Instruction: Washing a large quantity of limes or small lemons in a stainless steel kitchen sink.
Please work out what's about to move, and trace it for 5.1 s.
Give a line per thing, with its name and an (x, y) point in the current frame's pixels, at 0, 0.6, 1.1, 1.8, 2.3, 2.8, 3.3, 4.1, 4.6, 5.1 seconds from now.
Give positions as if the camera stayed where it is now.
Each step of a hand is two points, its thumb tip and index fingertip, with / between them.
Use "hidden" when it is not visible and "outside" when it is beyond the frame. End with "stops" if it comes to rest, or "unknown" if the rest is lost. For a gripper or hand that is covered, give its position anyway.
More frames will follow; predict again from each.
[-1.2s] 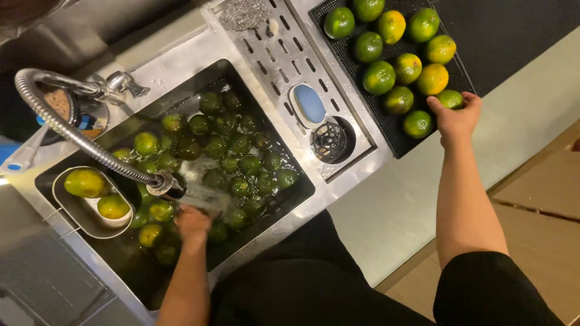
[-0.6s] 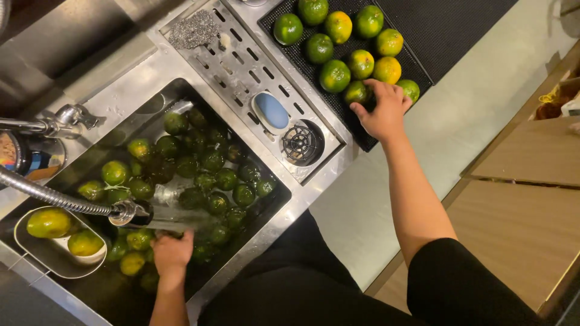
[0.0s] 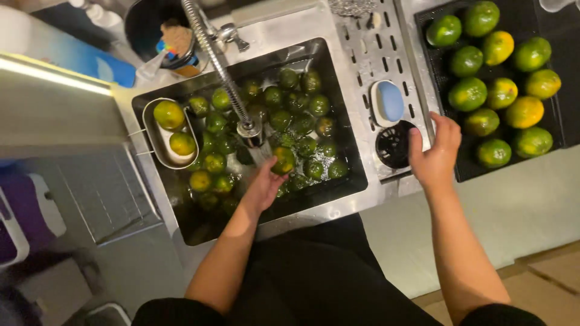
blue and white scrub brush: (388, 101) (326, 144) (281, 157) (297, 143) (282, 150) (283, 164) (318, 137) (304, 168) (299, 154) (405, 119)
green lime with yellow patch: (283, 160) (268, 167) (263, 169) (269, 178) (269, 167) (270, 174) (282, 172) (283, 167) (288, 174) (305, 163)
left hand: (274, 158)/(282, 156) (252, 156)/(272, 153) (253, 161)/(268, 157) (253, 166)/(267, 163) (255, 162)/(262, 155) (254, 161)/(266, 156) (273, 159)/(282, 154) (272, 154)/(286, 151) (278, 161)/(289, 158) (301, 159)/(303, 146)
right hand: (417, 130)/(436, 114) (306, 146)/(313, 133) (256, 161)/(263, 150) (270, 153)/(276, 144) (258, 154)/(263, 143) (260, 163)/(268, 156) (298, 137)/(307, 132) (294, 165)/(298, 153) (289, 152)/(291, 142) (392, 111)/(415, 107)

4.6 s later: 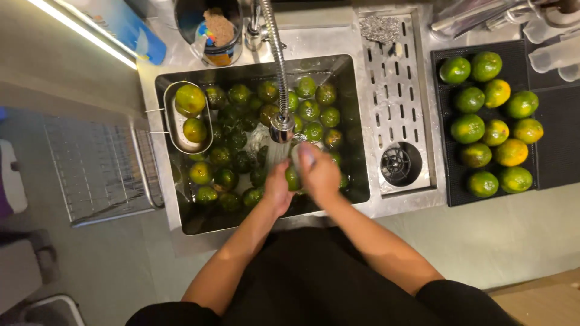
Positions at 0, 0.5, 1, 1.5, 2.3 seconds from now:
blue and white scrub brush: (304, 158) (403, 136) (400, 142) stops
green lime with yellow patch: (293, 177) (320, 167) (309, 169) (342, 172) outside
left hand: (285, 164)/(296, 161) (318, 163)/(319, 150) (294, 152)/(312, 157) (257, 174)/(241, 150) (278, 161)/(275, 158)
right hand: (302, 155)/(303, 145) (398, 127)/(418, 126) (304, 183)/(308, 149) (334, 177)/(336, 162) (566, 136)/outside

